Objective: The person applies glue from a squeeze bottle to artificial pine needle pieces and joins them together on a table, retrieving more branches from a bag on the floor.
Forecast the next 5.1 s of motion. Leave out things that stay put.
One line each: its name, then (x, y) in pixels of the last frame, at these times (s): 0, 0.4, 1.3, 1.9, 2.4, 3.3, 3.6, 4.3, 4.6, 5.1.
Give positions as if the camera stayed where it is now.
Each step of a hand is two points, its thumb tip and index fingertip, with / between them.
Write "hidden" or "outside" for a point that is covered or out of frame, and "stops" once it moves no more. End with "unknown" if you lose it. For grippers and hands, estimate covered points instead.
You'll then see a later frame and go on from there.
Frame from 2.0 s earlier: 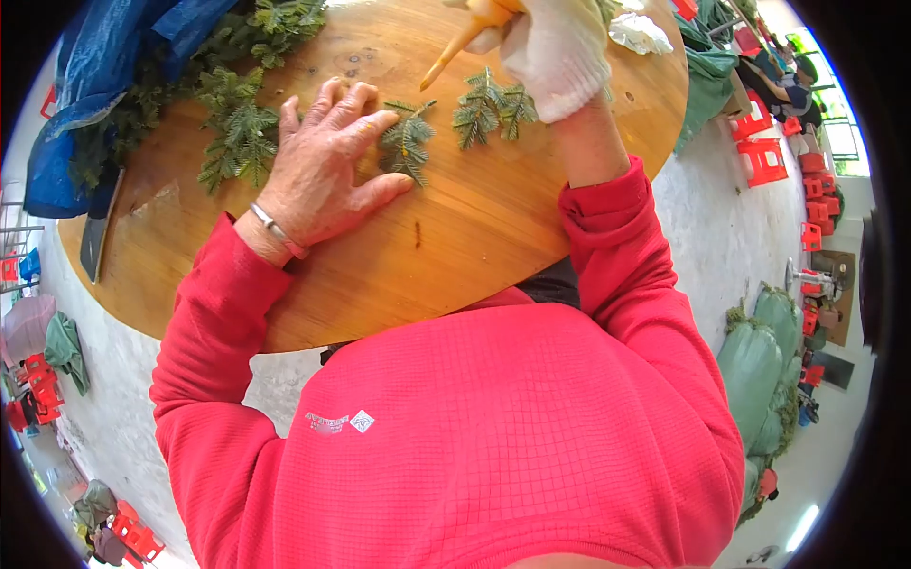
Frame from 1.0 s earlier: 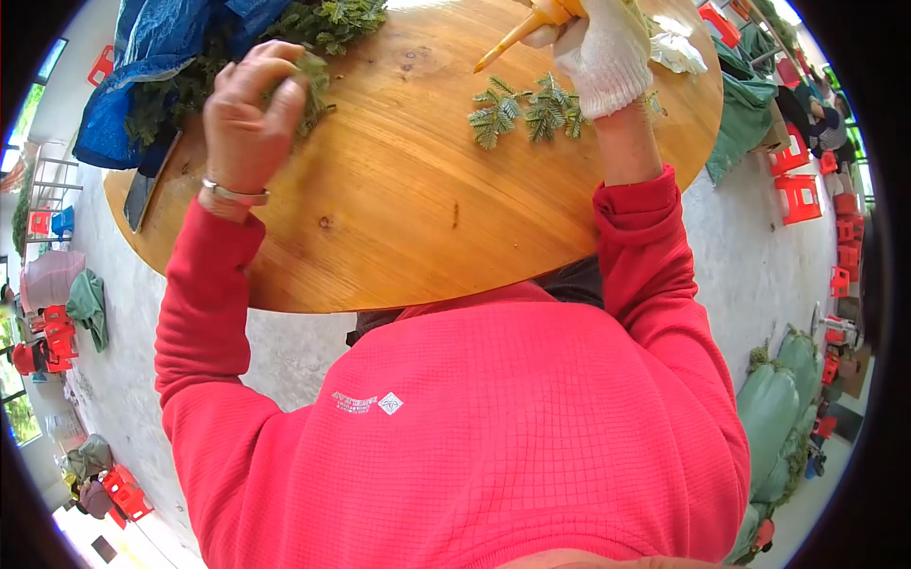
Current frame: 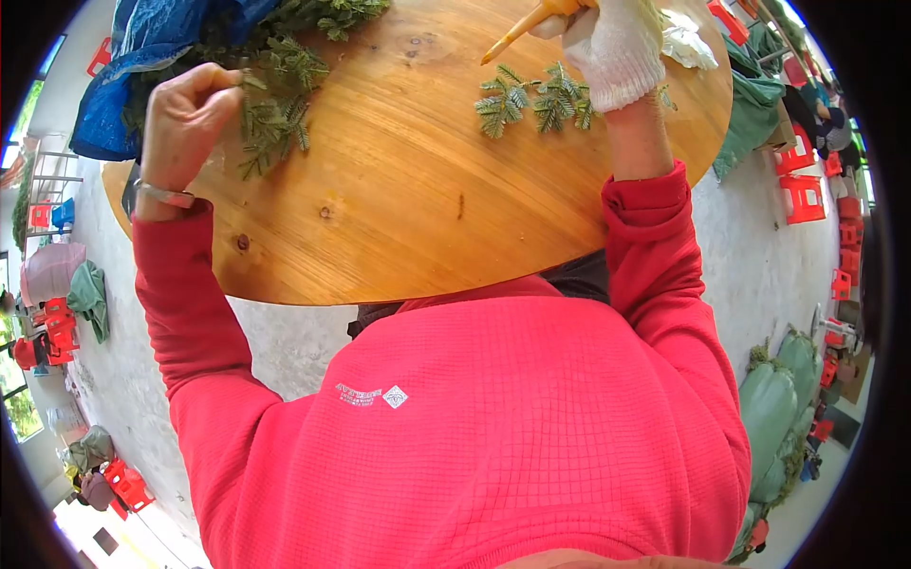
orange glue squeeze bottle: (564, 6) (563, 8) (508, 41) (505, 39) (487, 40) (474, 35) (481, 28) (495, 3) stops
green pine sprig: (273, 122) (330, 136) (440, 140) (420, 120) (429, 118) stops
left hand: (219, 88)/(231, 86) (320, 102)/(326, 111) (404, 164)/(431, 126) (389, 117)/(409, 78) (415, 149)/(427, 93) (419, 152)/(427, 90) stops

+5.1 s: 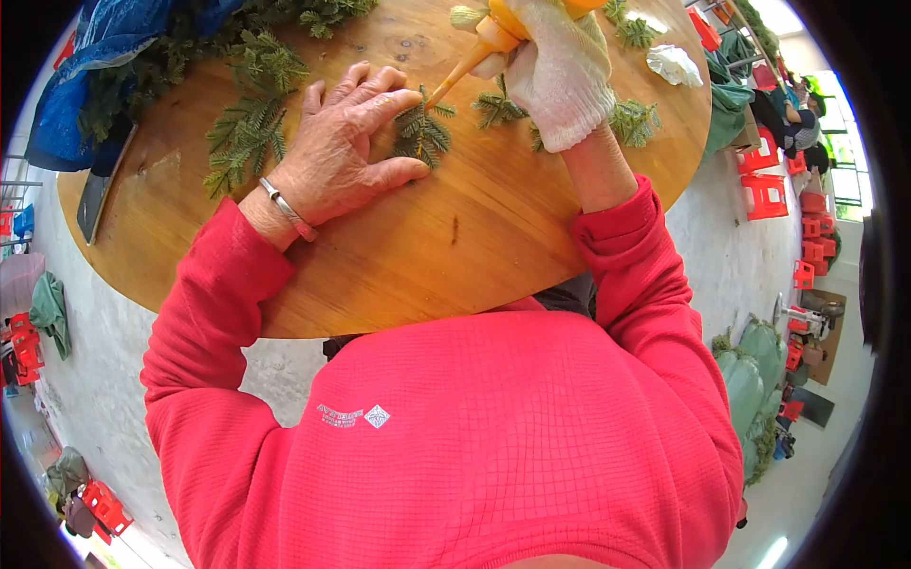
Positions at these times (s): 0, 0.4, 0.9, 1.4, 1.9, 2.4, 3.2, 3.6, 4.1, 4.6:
orange glue squeeze bottle: (518, 16) (521, 11) (522, 9) (549, 4) (635, 4) outside (616, 6) (613, 5) (607, 7) (591, 23)
green pine sprig: (421, 132) (422, 131) (423, 130) (425, 127) (512, 122) (499, 137) stops
green pine sprig: (260, 131) (260, 131) (260, 131) (260, 131) (260, 131) (243, 127) (250, 134) (253, 147) (229, 108) (380, 126)

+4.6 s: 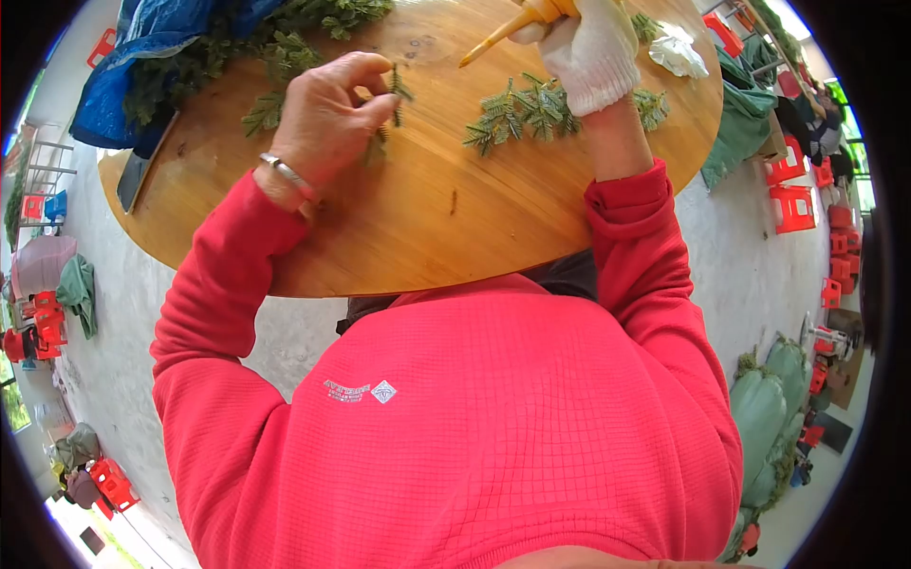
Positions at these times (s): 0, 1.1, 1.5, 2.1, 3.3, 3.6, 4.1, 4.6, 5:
orange glue squeeze bottle: (558, 7) (508, 33) (496, 35) (467, 42) (493, 20) (500, 15) outside outside outside
green pine sprig: (387, 111) (414, 127) (418, 122) (419, 124) (424, 124) (425, 123) (435, 118) (455, 113) (455, 113)
green pine sprig: (265, 112) (265, 112) (265, 112) (265, 112) (265, 112) (265, 112) (265, 112) (265, 112) (283, 107)
left hand: (391, 98)/(392, 70) (390, 108)/(394, 79) (409, 151)/(415, 103) (416, 154)/(420, 103) (414, 156)/(416, 101) (413, 156)/(417, 101) (424, 147)/(426, 99) (367, 134)/(371, 79) (279, 124)/(273, 99)
right hand: outside outside outside outside/(457, 5) outside outside outside outside outside

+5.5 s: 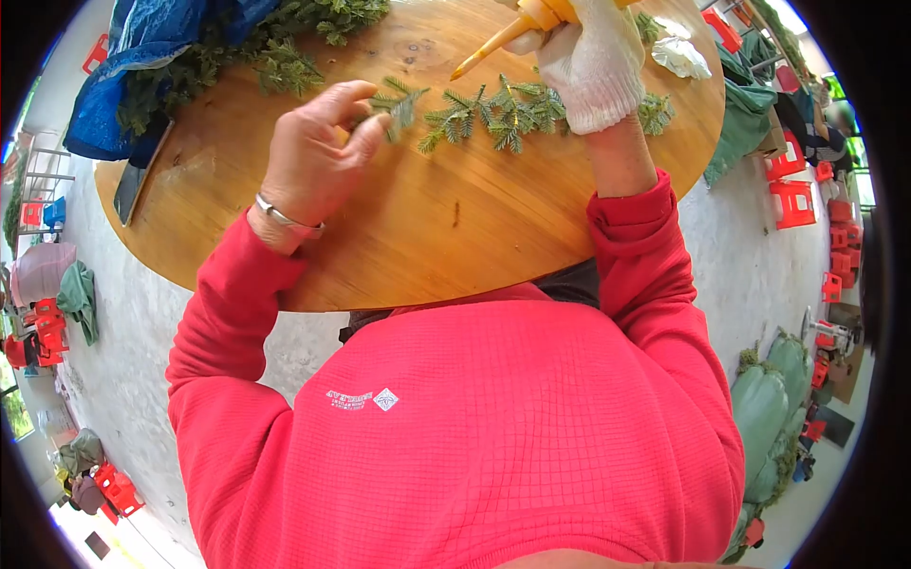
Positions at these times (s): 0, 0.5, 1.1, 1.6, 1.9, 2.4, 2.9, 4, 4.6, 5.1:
orange glue squeeze bottle: (558, 9) (512, 20) (471, 24) (449, 31) (463, 26) (482, 13) (498, 3) (442, 37) stops
left hand: (380, 121)/(371, 93) (365, 136)/(379, 99) (374, 141)/(385, 100) (376, 145)/(386, 98) (376, 145)/(386, 97) (377, 149)/(387, 98) stops
right hand: outside outside outside outside outside outside outside outside/(420, 4) stops

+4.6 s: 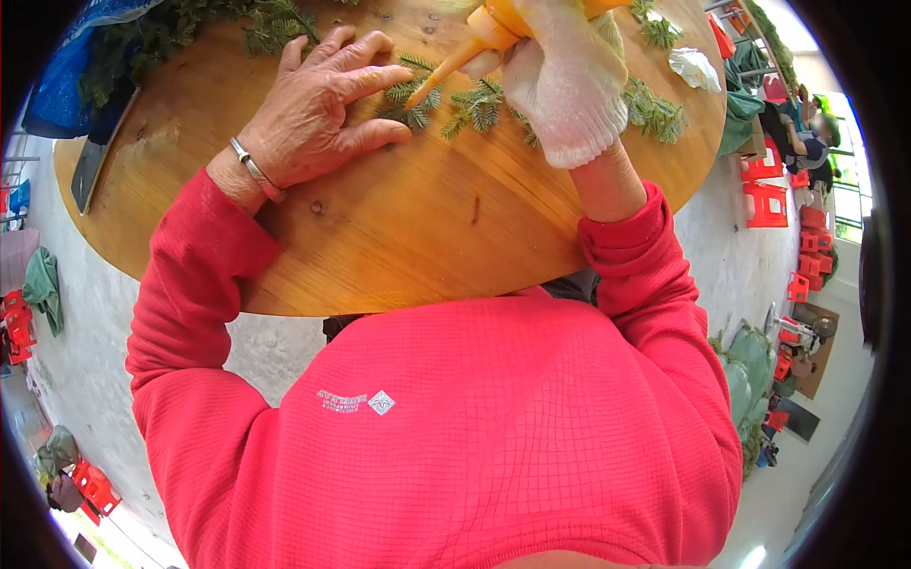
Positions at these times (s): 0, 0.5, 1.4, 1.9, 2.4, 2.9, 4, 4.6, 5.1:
orange glue squeeze bottle: (521, 16) (511, 20) (678, 6) (679, 5) (663, 4) (652, 5) (630, 5) (641, 7) (602, 4)
green pine sprig: (411, 95) (412, 94) (525, 90) (461, 77) stops
green pine sprig: hidden hidden (277, 23) (264, 41) (273, 39) (200, 50) (386, 38) (381, 20) (375, 62)
left hand: (383, 131)/(398, 72) (382, 133)/(397, 71) (502, 110)/(510, 62) (250, 68)/(249, 48) (290, 57)/(270, 26) (199, 101)/(194, 68) (340, 68)/(360, 34) (371, 42)/(368, 5) (347, 83)/(364, 38)

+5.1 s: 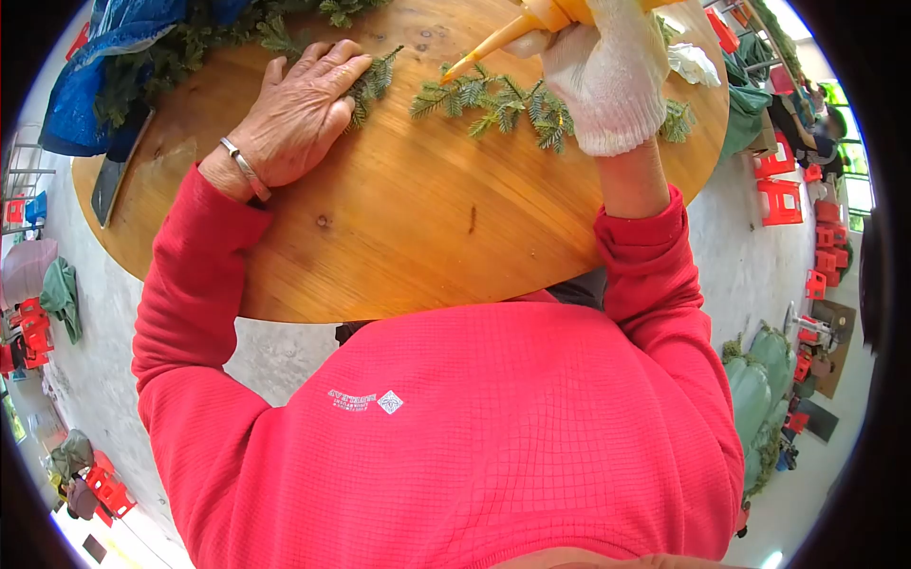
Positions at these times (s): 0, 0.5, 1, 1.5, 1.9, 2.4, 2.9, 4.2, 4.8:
orange glue squeeze bottle: (572, 9) outside (574, 1) outside outside (453, 5) (456, 4) outside outside
green pine sprig: (372, 83) (379, 75) (391, 75) (395, 81) (405, 84) (394, 85) stops
left hand: (347, 103)/(361, 59) (342, 92)/(355, 54) (356, 99)/(392, 71) (347, 91)/(396, 69) (367, 105)/(400, 73) (366, 115)/(396, 67) (369, 116)/(400, 65) (369, 117)/(393, 62) (370, 117)/(392, 63)

